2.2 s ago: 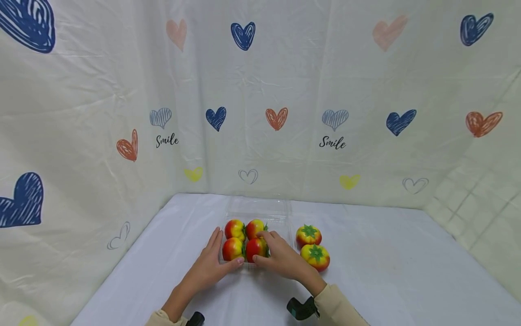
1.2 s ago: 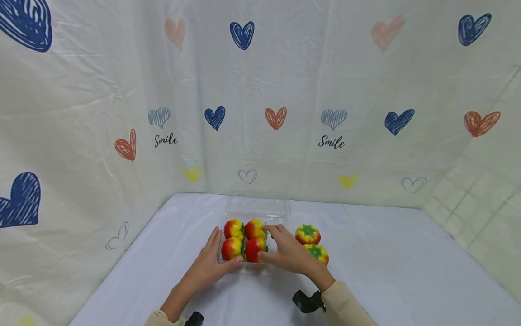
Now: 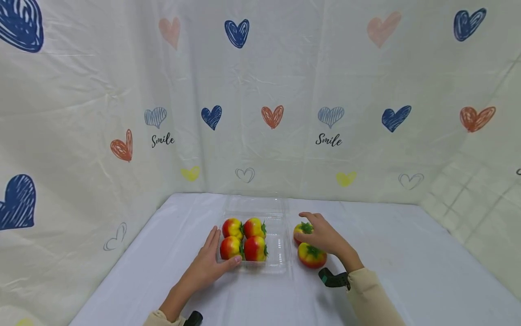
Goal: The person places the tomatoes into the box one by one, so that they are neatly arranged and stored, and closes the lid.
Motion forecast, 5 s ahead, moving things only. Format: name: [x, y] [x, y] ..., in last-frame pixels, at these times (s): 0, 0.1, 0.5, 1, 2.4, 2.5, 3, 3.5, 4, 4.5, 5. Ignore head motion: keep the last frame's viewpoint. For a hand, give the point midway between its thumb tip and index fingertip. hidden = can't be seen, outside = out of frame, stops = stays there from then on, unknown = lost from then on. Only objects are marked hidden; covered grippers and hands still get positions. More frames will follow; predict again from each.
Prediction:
red and yellow tomato: [304, 234] [305, 234] [304, 234] [305, 219] [275, 224] [275, 225] [275, 229] stops
right hand: [304, 228] [303, 231] [305, 232] [307, 214] [282, 222] [281, 224] [280, 229] [280, 231] [280, 233] [284, 223] [293, 224]

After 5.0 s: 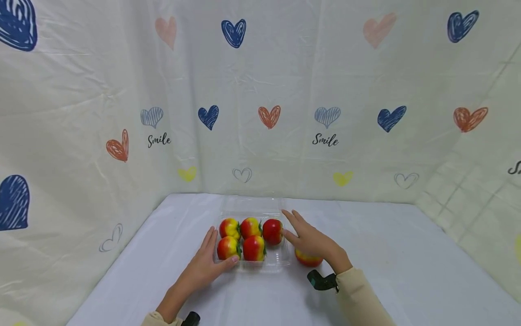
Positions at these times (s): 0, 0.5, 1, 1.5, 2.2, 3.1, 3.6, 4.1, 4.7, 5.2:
red and yellow tomato: [309, 255] [309, 255] [308, 253] [307, 245] [288, 231] [275, 246] stops
right hand: [290, 224] [299, 241] [306, 256] [307, 246] [292, 228] [279, 247] [277, 250] [278, 249] [292, 217] [291, 220]

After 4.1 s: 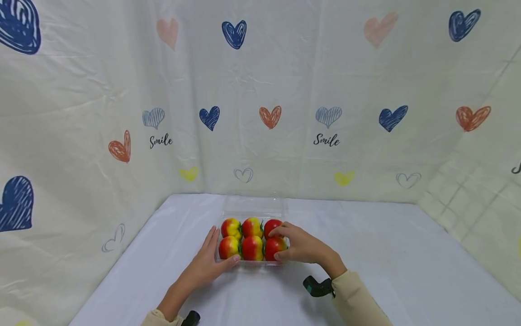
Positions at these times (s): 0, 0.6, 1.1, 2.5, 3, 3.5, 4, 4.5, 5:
left hand: [235, 243] [220, 216] [223, 216] [224, 218] [223, 221] [219, 240] [216, 247] stops
right hand: [279, 249] [293, 218] [292, 220] [294, 221] [297, 222] [295, 223] [294, 223] [294, 230] [297, 252]

